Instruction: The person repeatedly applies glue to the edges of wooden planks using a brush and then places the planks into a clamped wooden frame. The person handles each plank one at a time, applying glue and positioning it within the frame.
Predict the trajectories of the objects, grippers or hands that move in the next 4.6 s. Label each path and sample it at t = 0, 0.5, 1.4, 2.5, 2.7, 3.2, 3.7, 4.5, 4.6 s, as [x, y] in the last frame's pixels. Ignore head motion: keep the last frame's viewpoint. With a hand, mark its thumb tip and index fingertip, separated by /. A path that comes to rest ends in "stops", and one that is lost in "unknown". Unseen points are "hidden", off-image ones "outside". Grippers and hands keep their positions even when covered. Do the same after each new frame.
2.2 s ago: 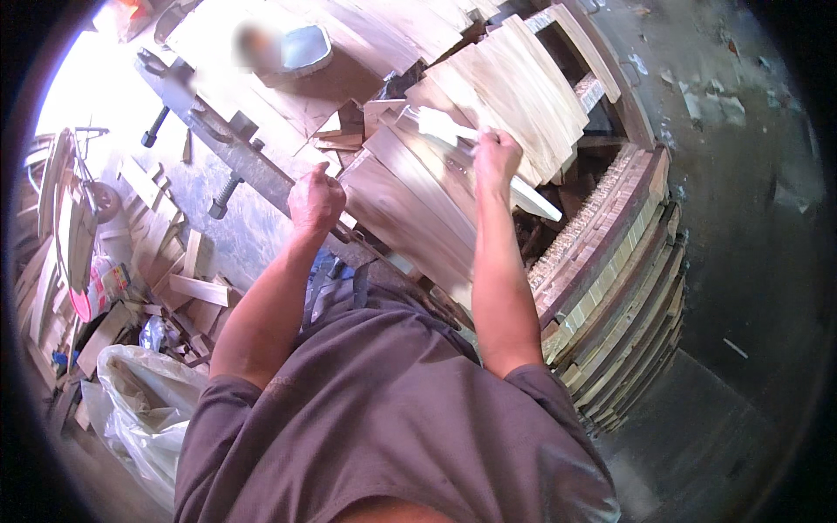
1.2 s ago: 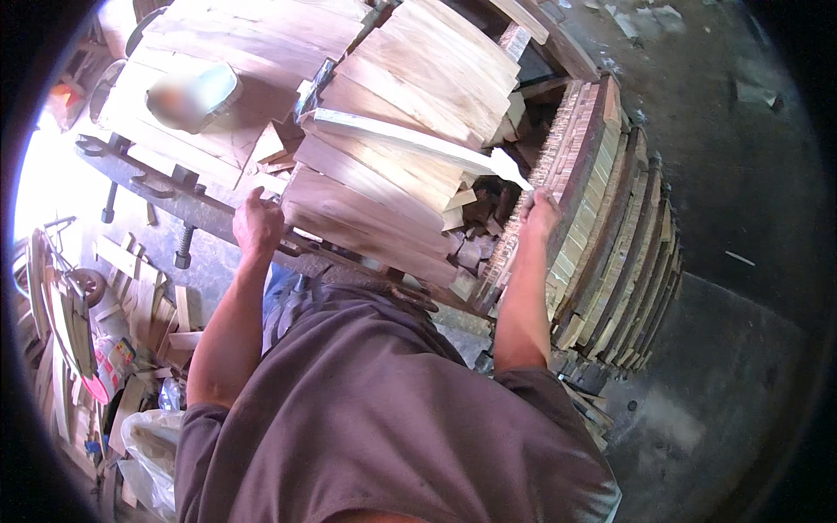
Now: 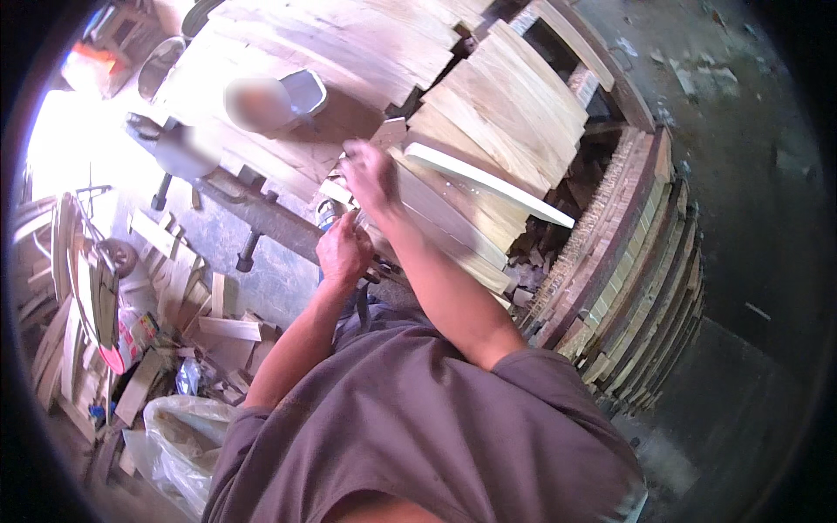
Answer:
pale wooden plank: [484, 187] [487, 190] [563, 60] stops
pale wooden plank: [540, 75] [540, 75] [540, 75] [540, 75] [540, 75] [535, 77] [548, 84] [473, 182] [473, 181]
left hand: [359, 231]/[355, 216] [390, 176]/[382, 144] [512, 31]/[505, 17] [517, 31]/[515, 8] [524, 32]/[519, 7] [496, 26]/[491, 5] [488, 28]/[459, 11] [407, 134]/[389, 113] [391, 149]/[376, 129]
right hand: [351, 162]/[354, 146] [526, 224]/[536, 219] [588, 106]/[592, 113] [592, 103]/[602, 110] [592, 103]/[603, 112] [585, 114]/[583, 125] [601, 139]/[596, 134] [539, 230]/[540, 219] [542, 228]/[548, 217]

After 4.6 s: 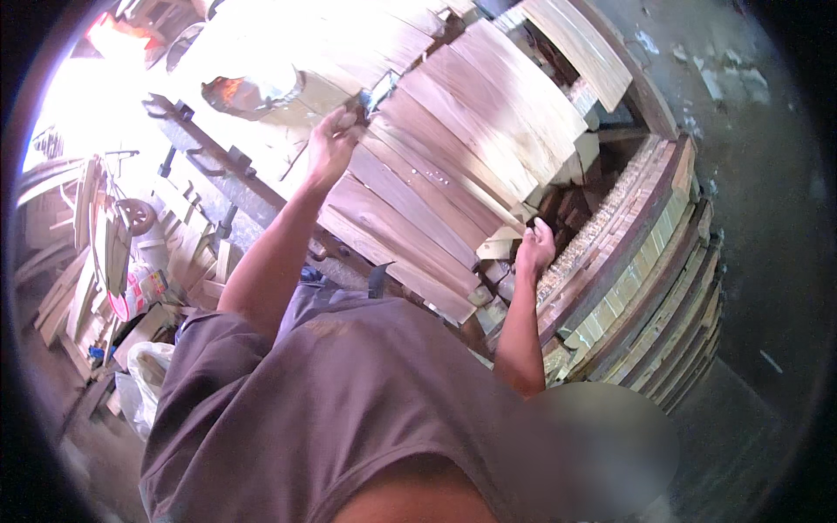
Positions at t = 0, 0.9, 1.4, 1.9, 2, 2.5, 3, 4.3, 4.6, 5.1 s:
glue brush: hidden [278, 90] [289, 79] [378, 117] [407, 130] [421, 138] [495, 199] [429, 156] [389, 125] [420, 140]
pale wooden plank: [445, 170] [415, 170] stops
left hand: [355, 133]/[345, 114] [293, 188]/[293, 178] [293, 190]/[292, 183] [286, 186]/[288, 177] stops
right hand: [528, 229]/[536, 219] [282, 91]/[283, 82] [308, 65]/[311, 74] [417, 129]/[406, 129] [446, 138]/[438, 140] [449, 148]/[447, 147] [519, 214]/[520, 213] [445, 161]/[442, 151] [403, 128]/[399, 118] [438, 155]/[435, 135]

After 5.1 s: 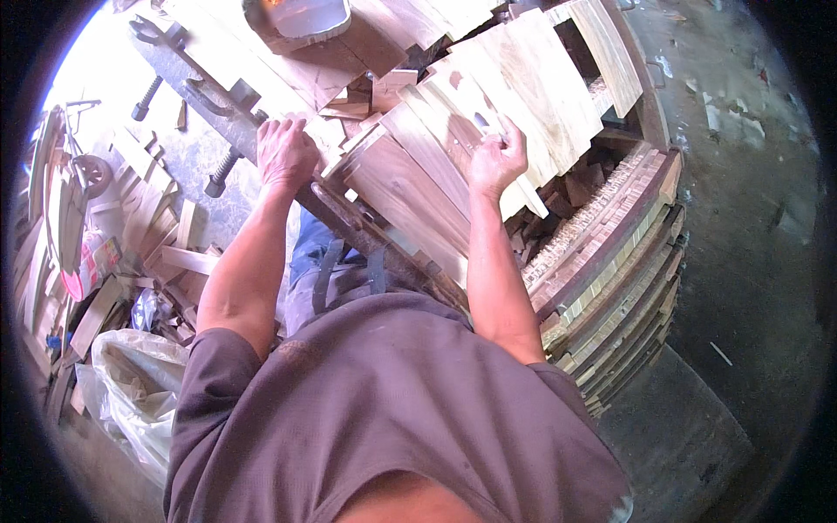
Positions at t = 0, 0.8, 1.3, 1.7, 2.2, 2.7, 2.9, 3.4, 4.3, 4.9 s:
glue brush: [479, 112] [547, 216] [458, 113] [528, 197] [520, 174] [347, 8] [341, 6] hidden hidden hidden
pale wooden plank: [468, 135] [468, 135] [468, 135] [468, 135] [468, 135] [468, 135] [468, 135] [469, 143] [591, 72] [585, 64]
left hand: [303, 136]/[302, 122] [298, 134]/[297, 120] [296, 132]/[295, 117] [297, 133]/[297, 119] [298, 134]/[296, 120] [304, 137]/[303, 126] [304, 137]/[303, 127] [355, 104]/[350, 79] [559, 22]/outside [544, 16]/outside
right hand: [493, 131]/[497, 112] [552, 243]/[559, 229] [482, 144]/[484, 129] [533, 212]/[540, 204] [529, 194]/[538, 179] [367, 18]/[372, 2] [321, 36]/[341, 6] [521, 219]/[532, 216] [608, 131]/[607, 136] [599, 120]/[609, 125]

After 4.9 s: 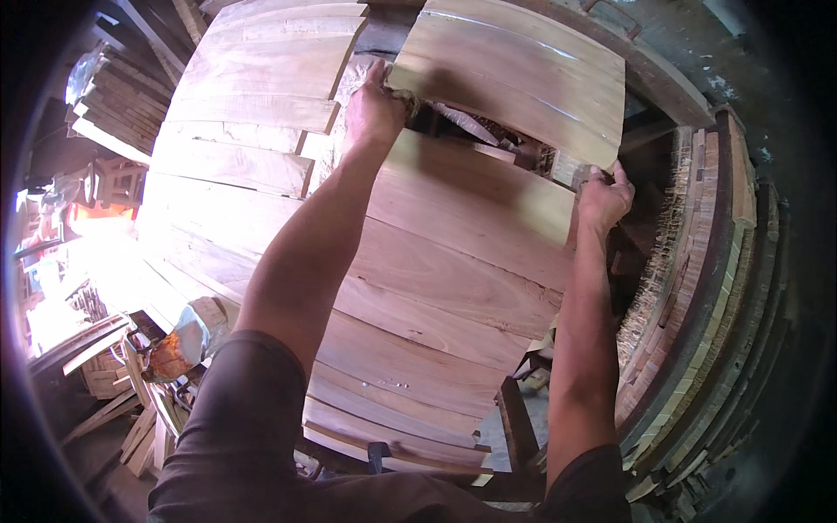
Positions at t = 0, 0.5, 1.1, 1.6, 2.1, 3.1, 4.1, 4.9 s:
glue brush: hidden hidden hidden hidden hidden [215, 331] [225, 307] [331, 356]
wide wooden plank: [477, 191] [477, 191] [468, 192] [433, 292] [399, 396] [352, 428] stops
left hand: [399, 97]/[381, 61] [405, 96]/[377, 60] [360, 122]/[346, 103] [323, 250]/[311, 211] [310, 342]/[302, 319] [278, 401]/[268, 390] [280, 403]/[272, 396] [277, 399]/[268, 388]
right hand: [594, 168]/[614, 161] [599, 172]/[614, 164] [587, 188]/[593, 198] [596, 302]/[599, 286] [532, 383]/[548, 362] [289, 362]/[272, 338] [226, 302]/[231, 307] [356, 365]/[360, 368]

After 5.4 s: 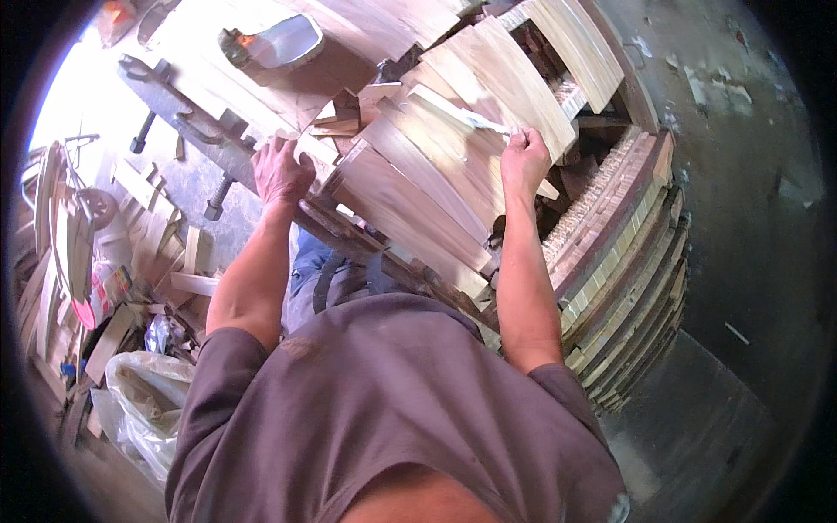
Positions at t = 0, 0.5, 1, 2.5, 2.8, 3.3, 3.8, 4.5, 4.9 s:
glue brush: [473, 120] [527, 166] [549, 186] [446, 90] [481, 129] [488, 141] [578, 215] [406, 82] [557, 208]
right hand: [516, 131]/[516, 130] [556, 181]/[556, 178] [576, 205]/[577, 201] [463, 103]/[463, 91] [489, 144]/[494, 130] [502, 159]/[503, 154] [582, 235]/[586, 231] [435, 99]/[434, 90] [562, 227]/[565, 223]

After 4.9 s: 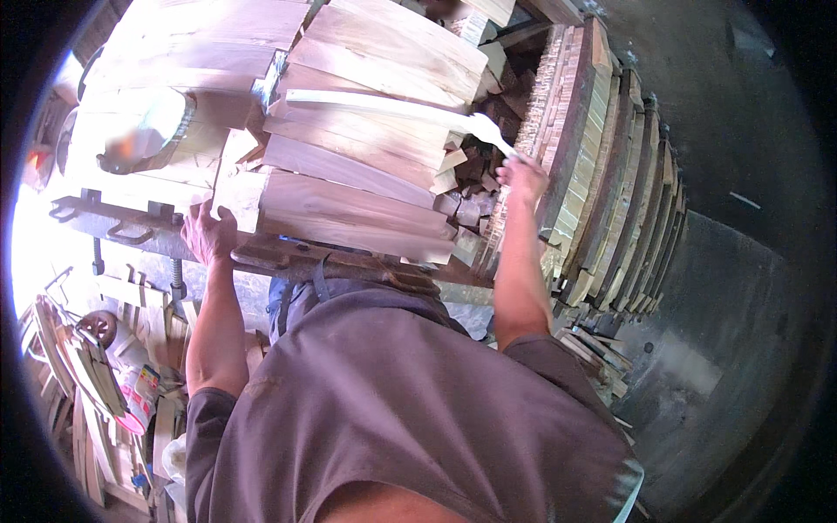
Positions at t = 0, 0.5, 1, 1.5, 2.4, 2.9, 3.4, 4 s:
glue brush: [497, 139] [465, 134] [381, 135] [341, 131] [197, 89] hidden hidden hidden
wide wooden plank: [383, 118] [383, 118] [383, 118] [383, 118] [383, 118] [383, 118] [395, 97] [428, 6]
left hand: [220, 212]/[209, 202] [219, 209]/[209, 199] [223, 208]/[213, 198] [223, 207]/[213, 196] [229, 209]/[217, 200] [229, 186]/[224, 178] [296, 98]/[274, 81] outside
right hand: [510, 157]/[512, 151] [484, 156]/[485, 142] [405, 147]/[402, 134] [367, 139]/[366, 130] [215, 88]/[214, 76] [427, 136]/[430, 126] [461, 128]/[471, 117] [475, 45]/[492, 48]

